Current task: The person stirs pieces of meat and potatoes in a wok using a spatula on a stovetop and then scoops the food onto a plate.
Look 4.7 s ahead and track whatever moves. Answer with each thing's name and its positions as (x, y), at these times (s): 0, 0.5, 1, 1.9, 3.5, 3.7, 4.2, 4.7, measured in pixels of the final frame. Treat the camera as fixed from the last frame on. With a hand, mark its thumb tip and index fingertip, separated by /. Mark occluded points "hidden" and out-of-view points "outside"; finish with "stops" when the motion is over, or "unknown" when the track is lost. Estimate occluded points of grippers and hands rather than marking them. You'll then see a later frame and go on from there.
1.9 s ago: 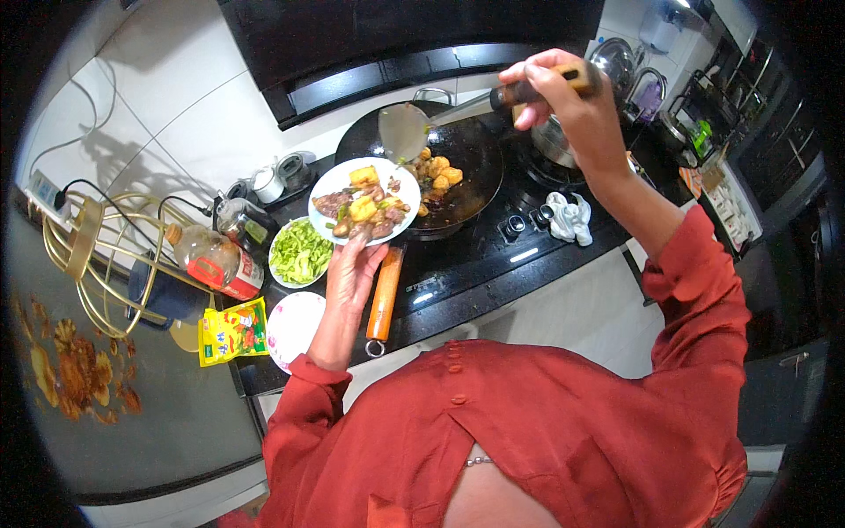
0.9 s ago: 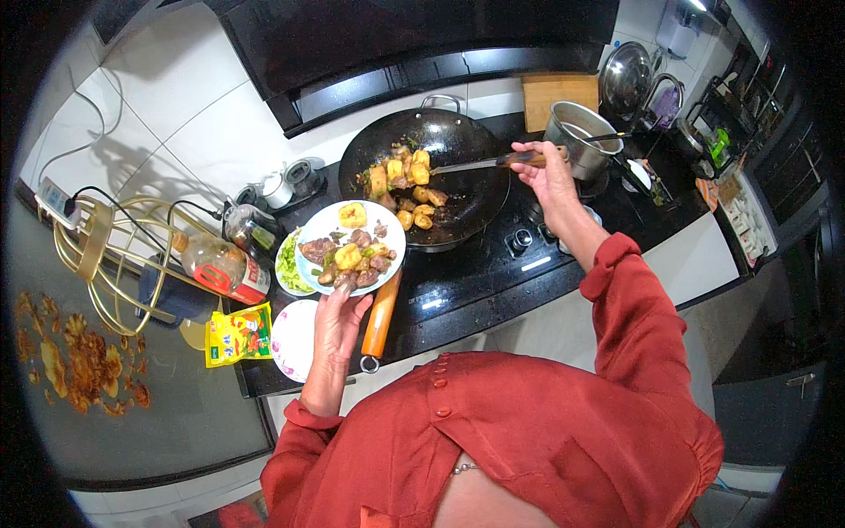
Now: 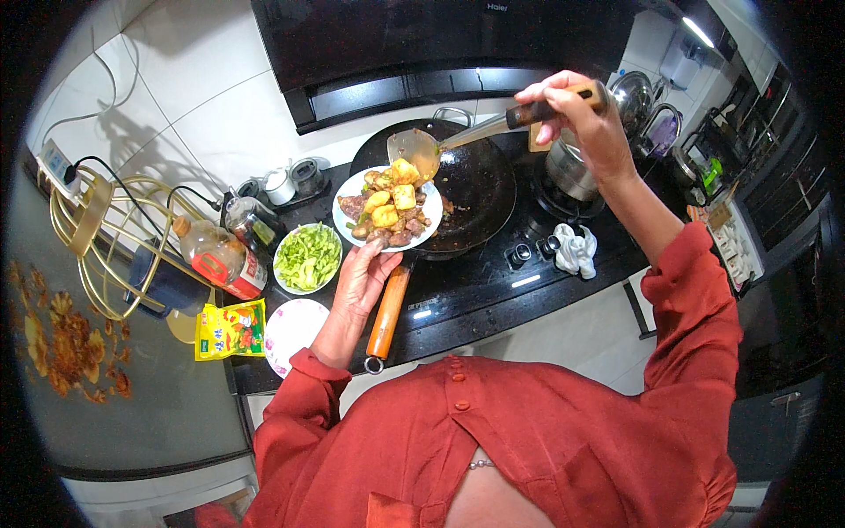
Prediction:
pale blue plate of meat and potatoes: (387, 209) (390, 210) (354, 222) (349, 245) (400, 179) (404, 181) (390, 188) (362, 210)
metal spatula with wooden handle: (488, 128) (452, 195) (507, 139) (483, 183) (472, 189) (458, 209) (479, 182) (525, 147)
left hand: (378, 241)/(380, 230) (379, 240)/(382, 229) (344, 260)/(345, 247) (342, 286)/(341, 271) (392, 207)/(395, 200) (396, 208)/(397, 200) (383, 217)/(385, 209) (352, 246)/(353, 236)
right hand: (553, 93)/(537, 100) (501, 232)/(493, 225) (562, 108)/(551, 112) (549, 168)/(538, 170) (505, 259)/(505, 256) (493, 289)/(494, 286) (520, 253)/(524, 247) (567, 147)/(558, 149)

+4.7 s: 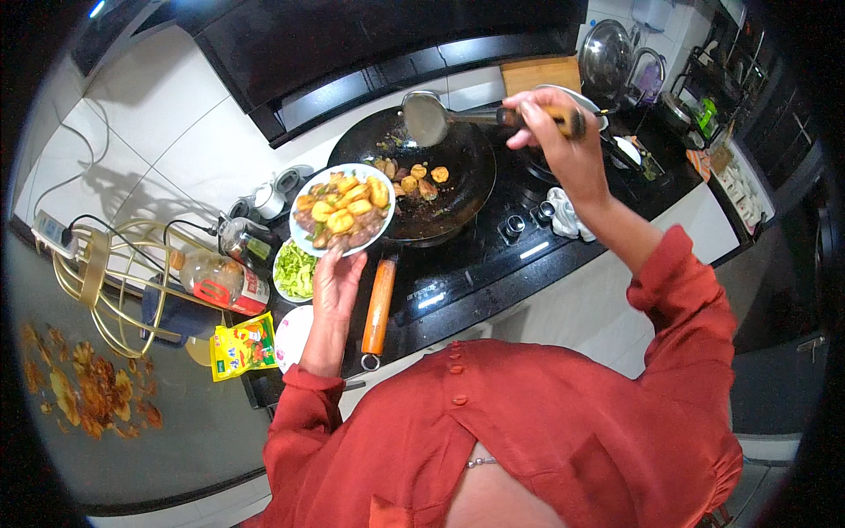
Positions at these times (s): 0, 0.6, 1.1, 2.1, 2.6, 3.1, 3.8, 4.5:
pale blue plate of meat and potatoes: (342, 210) (327, 265) (340, 242) (374, 174) (376, 175) (362, 181) (335, 232) (363, 207)
metal spatula with wooden handle: (482, 117) (449, 176) (451, 145) (419, 60) (438, 64) (482, 72) (451, 163) (459, 110)
left hand: (337, 247)/(338, 237) (328, 310)/(325, 294) (338, 282)/(336, 266) (374, 200)/(375, 194) (374, 193)/(376, 187) (355, 206)/(358, 197) (324, 273)/(327, 261) (357, 239)/(358, 232)
right hand: (527, 108)/(520, 112) (504, 143)/(496, 147) (536, 103)/(522, 107) outside outside (543, 2)/(532, 15) (502, 136)/(494, 139) (527, 94)/(515, 92)

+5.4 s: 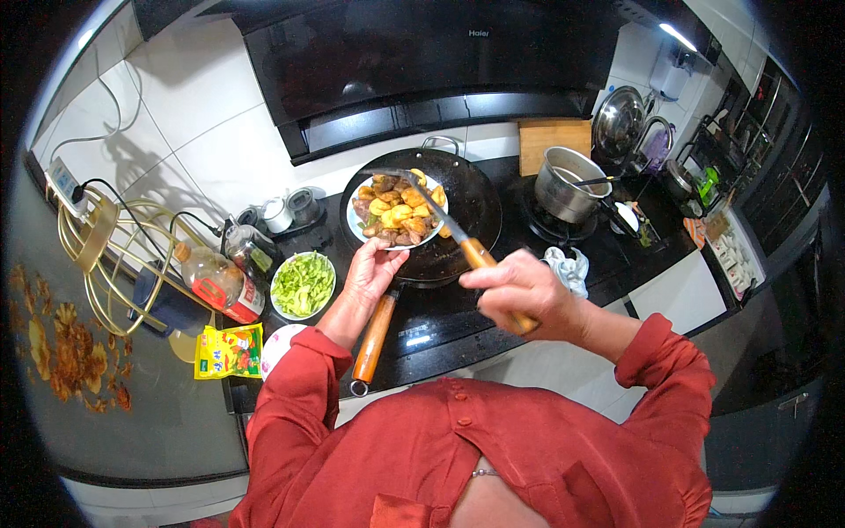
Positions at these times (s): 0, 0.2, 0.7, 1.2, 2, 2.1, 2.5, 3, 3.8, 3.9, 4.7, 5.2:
pale blue plate of meat and potatoes: (397, 210) (388, 214) (337, 265) (332, 278) (397, 225) (399, 226) (405, 223) (402, 224) (398, 233) (395, 232) (381, 234) (345, 280)
metal spatula with wooden handle: (449, 223) (482, 178) (510, 198) (446, 211) (438, 253) (450, 243) (445, 254) (480, 213) (498, 174) (506, 169) (500, 189) (448, 177)
left hand: (386, 240)/(388, 232) (374, 247)/(377, 237) (323, 305)/(326, 290) (323, 320)/(325, 305) (381, 253)/(385, 247) (383, 253)/(387, 247) (390, 255)/(393, 245) (390, 251)/(394, 241) (382, 264)/(385, 252) (379, 266)/(382, 254) (362, 271)/(365, 259) (336, 323)/(335, 306)
right hand: (497, 311)/(493, 304) (519, 244)/(523, 235) (544, 150)/(539, 160) (505, 189)/(496, 195) (487, 344)/(484, 337) (494, 333)/(492, 325) (494, 338)/(494, 334) (574, 273)/(581, 265) (584, 182)/(571, 181) (591, 175)/(578, 174) (553, 228)/(551, 228) (451, 177)/(449, 170)

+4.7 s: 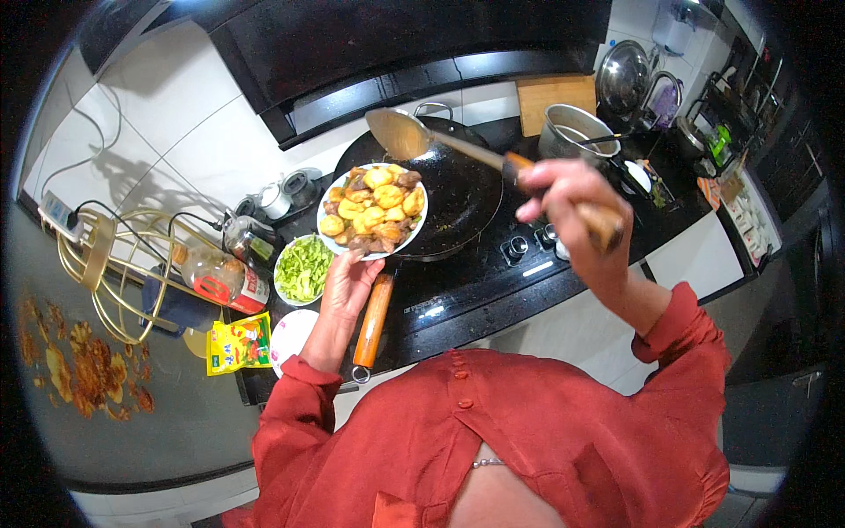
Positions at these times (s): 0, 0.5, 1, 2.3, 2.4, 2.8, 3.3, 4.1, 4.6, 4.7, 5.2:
pale blue plate of meat and potatoes: (372, 211) (340, 262) (338, 271) (380, 219) (381, 218) (367, 221) (327, 273) (324, 285) (327, 282) (329, 281) (341, 277)
metal spatula with wooden handle: (483, 156) (436, 145) (487, 138) (425, 249) (435, 228) (493, 121) (478, 177) (439, 157) (400, 203) (395, 199) (385, 165)
left hand: (356, 251)/(359, 239) (334, 308)/(333, 290) (331, 321)/(330, 299) (366, 252)/(370, 239) (369, 249)/(372, 237) (355, 258)/(360, 245) (324, 319)/(322, 302) (324, 329)/(324, 312) (327, 323)/(327, 306) (328, 322)/(328, 305) (340, 311)/(341, 295)
right hand: (548, 197)/(547, 198) (439, 144)/(436, 138) (490, 94)/(491, 102) (503, 322)/(502, 319) (509, 307)/(508, 303) (575, 104)/(558, 104) (509, 113)/(506, 128) (469, 117)/(462, 122) (413, 214)/(409, 210) (404, 198)/(401, 192) (376, 129)/(382, 133)

